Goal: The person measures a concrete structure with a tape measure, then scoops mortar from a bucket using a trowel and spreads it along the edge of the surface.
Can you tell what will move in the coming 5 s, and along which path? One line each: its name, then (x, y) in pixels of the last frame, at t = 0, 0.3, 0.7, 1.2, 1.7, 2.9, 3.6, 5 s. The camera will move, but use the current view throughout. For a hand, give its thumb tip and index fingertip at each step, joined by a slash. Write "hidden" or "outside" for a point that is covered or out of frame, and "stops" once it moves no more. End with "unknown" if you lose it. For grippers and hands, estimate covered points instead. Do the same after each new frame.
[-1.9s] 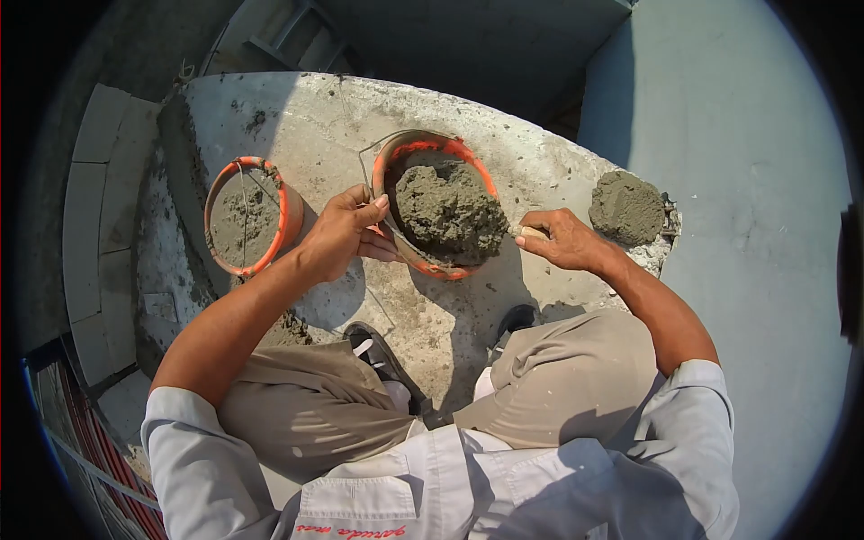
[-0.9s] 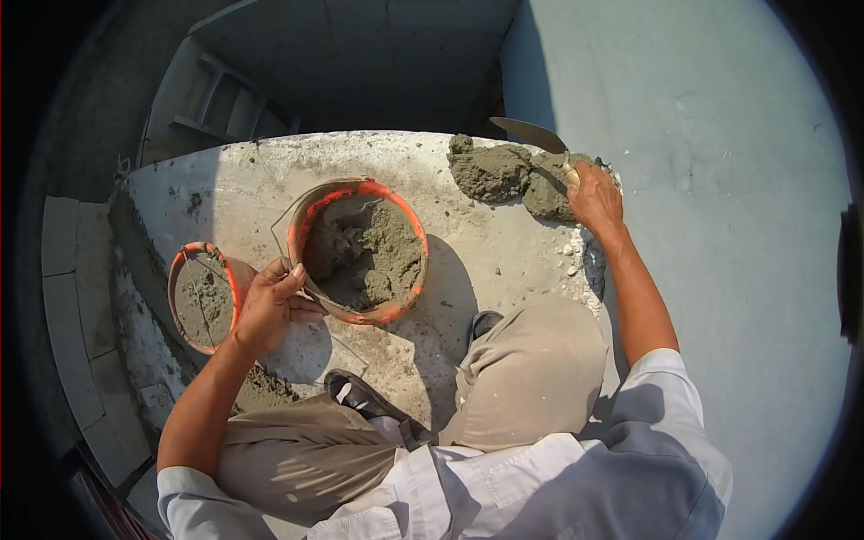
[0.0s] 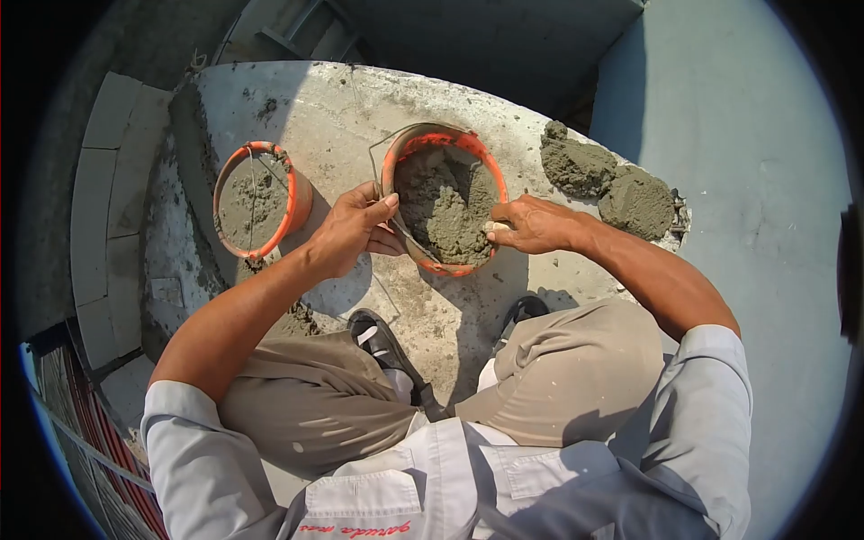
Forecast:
orange mortar bucket: (444, 200) (428, 195) (403, 212) (416, 206) (426, 200) (408, 216) (389, 221) (409, 222)
trowel with wooden handle: (482, 224) (494, 214) (560, 154) (564, 170) (615, 209) (457, 238) (521, 136) (456, 247)
left hand: (395, 195)/(400, 202) (366, 192)/(371, 203) (338, 207)/(341, 217) (355, 195)/(358, 207) (364, 181)/(372, 195) (363, 209)/(367, 217) (330, 228)/(336, 234) (368, 228)/(371, 230)
right hand: (494, 239)/(507, 232) (518, 222)/(524, 217) (582, 167)/(584, 167) (572, 215)/(582, 207) (607, 233)/(600, 238) (477, 251)/(480, 234) (543, 151)/(552, 143) (476, 258)/(477, 242)

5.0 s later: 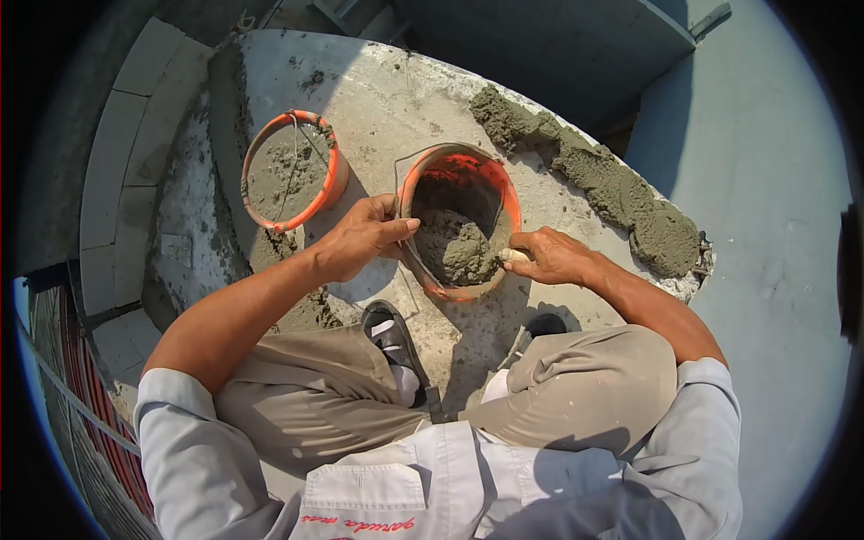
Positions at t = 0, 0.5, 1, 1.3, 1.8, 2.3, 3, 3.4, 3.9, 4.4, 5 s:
orange mortar bucket: (458, 221) (397, 230) (395, 230) (394, 220) (402, 233) (398, 242) (386, 226) stops
trowel with wooden handle: (494, 254) (511, 146) (476, 91) (490, 81) (427, 226) (432, 255) (444, 210) (459, 113) (419, 65) (424, 50) (408, 26)
left hand: (416, 220)/(416, 222) (345, 239)/(351, 240) (345, 248)/(349, 248) (345, 230)/(351, 229) (368, 243)/(371, 243) (363, 254)/(357, 256) (339, 246)/(348, 240) (339, 253)/(348, 243) stops
right hand: (513, 268)/(515, 253) (535, 161)/(552, 168) (500, 139)/(503, 116) (533, 145)/(532, 120) (475, 226)/(477, 213) (466, 271)/(480, 260) (481, 223)/(502, 226) (474, 123)/(498, 141) (438, 107)/(443, 87) (445, 68)/(445, 65) (424, 56)/(426, 46)

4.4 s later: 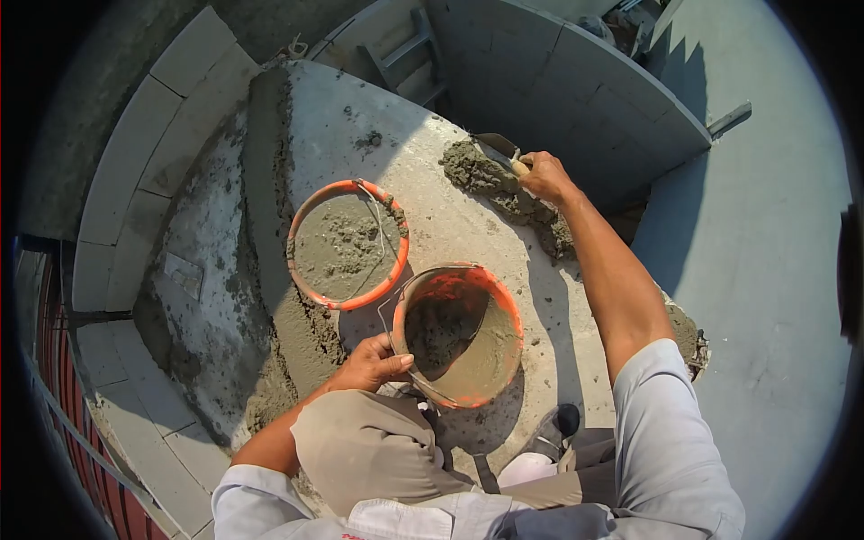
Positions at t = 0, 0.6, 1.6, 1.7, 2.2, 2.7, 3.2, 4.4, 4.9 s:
orange mortar bucket: (458, 336) (459, 332) (460, 334) (460, 332) (472, 332) (473, 337) (472, 338) (486, 344) (485, 342)
trowel with wooden handle: (505, 151) (496, 122) (537, 136) (552, 156) (532, 203) (616, 271) (652, 307) (499, 362) (650, 315)
left hand: (409, 358)/(416, 346) (409, 356)/(418, 345) (410, 357)/(416, 344) (411, 354)/(417, 343) (426, 355)/(424, 343) (420, 355)/(422, 345) (415, 359)/(412, 353) (447, 362)/(446, 350) (433, 360)/(438, 349)
right hand: (523, 177)/(520, 171) (508, 160)/(508, 148) (549, 205)/(554, 177) (575, 223)/(575, 199) (555, 226)/(554, 220) (634, 300)/(640, 293) (666, 336)/(671, 326) (537, 370)/(541, 355) (672, 357)/(674, 345)

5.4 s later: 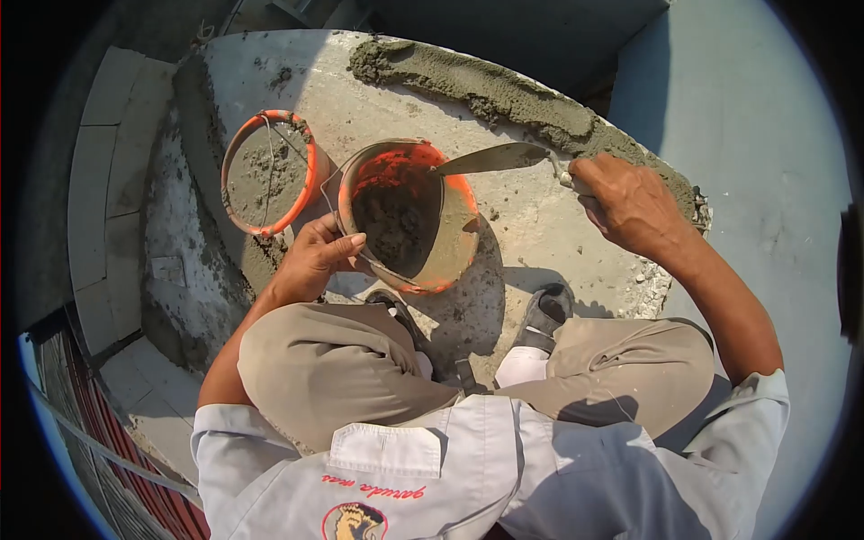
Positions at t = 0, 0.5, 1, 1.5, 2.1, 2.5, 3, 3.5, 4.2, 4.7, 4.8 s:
orange mortar bucket: (408, 216) (410, 228) (414, 238) (420, 222) (420, 217) (420, 219) (412, 222) (408, 219) (419, 179) (423, 173) (426, 175)
trowel with wooden handle: (520, 157) (422, 165) (439, 241) (490, 224) (677, 187) (529, 161) (430, 259) (566, 111) (423, 147) (447, 160) (454, 135)
left hand: (365, 234)/(372, 226) (377, 257)/(379, 251) (387, 265)/(388, 261) (372, 251)/(380, 238) (365, 242)/(372, 233) (372, 234)/(376, 227) (374, 244)/(381, 237) (360, 239)/(363, 227) (372, 202)/(380, 191) (386, 206)/(387, 197) (403, 207)/(401, 200)
right hand: (590, 194)/(582, 176) (474, 191)/(481, 180) (485, 237)/(491, 232) (546, 247)/(551, 239) (688, 241)/(696, 225) (603, 196)/(595, 176) (477, 261)/(485, 272) (595, 163)/(608, 152) (487, 187)/(469, 159) (494, 205)/(495, 191) (495, 174)/(499, 161)

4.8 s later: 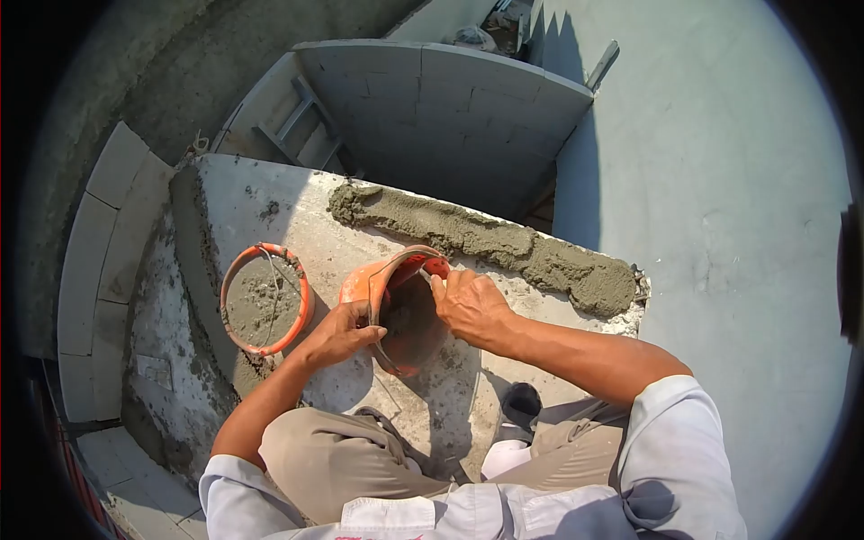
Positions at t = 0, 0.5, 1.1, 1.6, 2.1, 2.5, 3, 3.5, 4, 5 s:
orange mortar bucket: (401, 306) (381, 301) (372, 320) (373, 259) (376, 199) (384, 216) (389, 205) (383, 203) (381, 203) (285, 169)
trowel with wooden handle: (420, 274) (397, 329) (408, 204) (402, 234) (405, 235) (402, 195) (419, 197) (383, 203) (410, 218) (386, 176)
left hand: (385, 332)/(383, 327) (347, 323)/(349, 319) (343, 340)/(343, 335) (326, 295)/(331, 279) (313, 236)/(319, 215) (332, 254)/(334, 240) (336, 248)/(336, 233) (336, 247)/(336, 231) (339, 247)/(335, 241) (267, 209)/(265, 206)
right hand: (453, 301)/(455, 290) (443, 339)/(436, 343) (430, 239)/(429, 219) (465, 287)/(446, 256) (470, 280)/(446, 243) (469, 267)/(446, 228) (479, 260)/(458, 229) (462, 265)/(433, 234) (477, 246)/(465, 230) (459, 201)/(445, 210)

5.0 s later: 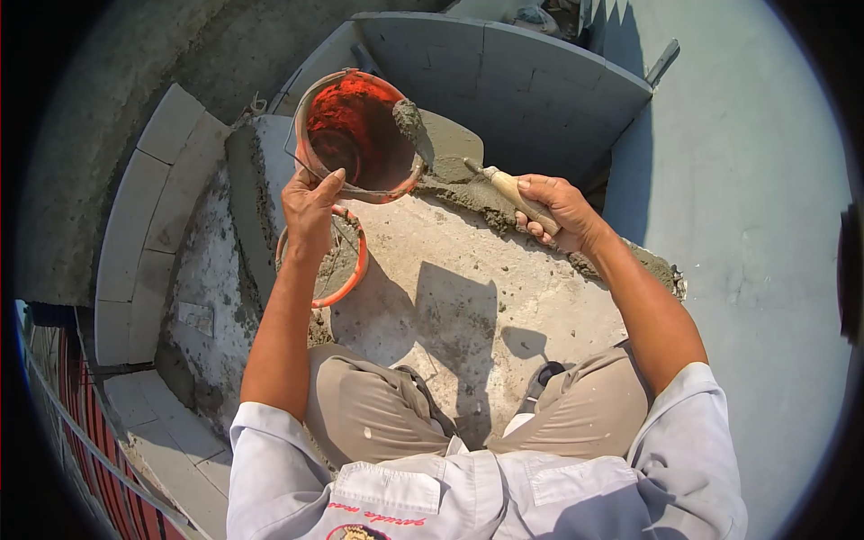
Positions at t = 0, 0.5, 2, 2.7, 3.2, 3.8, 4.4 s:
orange mortar bucket: (359, 136) (290, 144) (391, 153) (304, 133) (228, 199) (197, 141) (125, 445)
trowel with wooden handle: (455, 153) (432, 157) (477, 146) (480, 138) (515, 154) (640, 149) (768, 446)
left hand: (339, 172)/(337, 169) (285, 174)/(283, 170) (362, 185)/(362, 183) (267, 170)/(268, 172) (207, 225)/(211, 223) (152, 173)/(156, 186) (84, 443)/(103, 449)
right hand: (521, 183)/(507, 189) (451, 185)/(457, 166) (534, 200)/(535, 181) (527, 214)/(531, 193) (538, 221)/(553, 212) (656, 203)/(675, 204) unknown

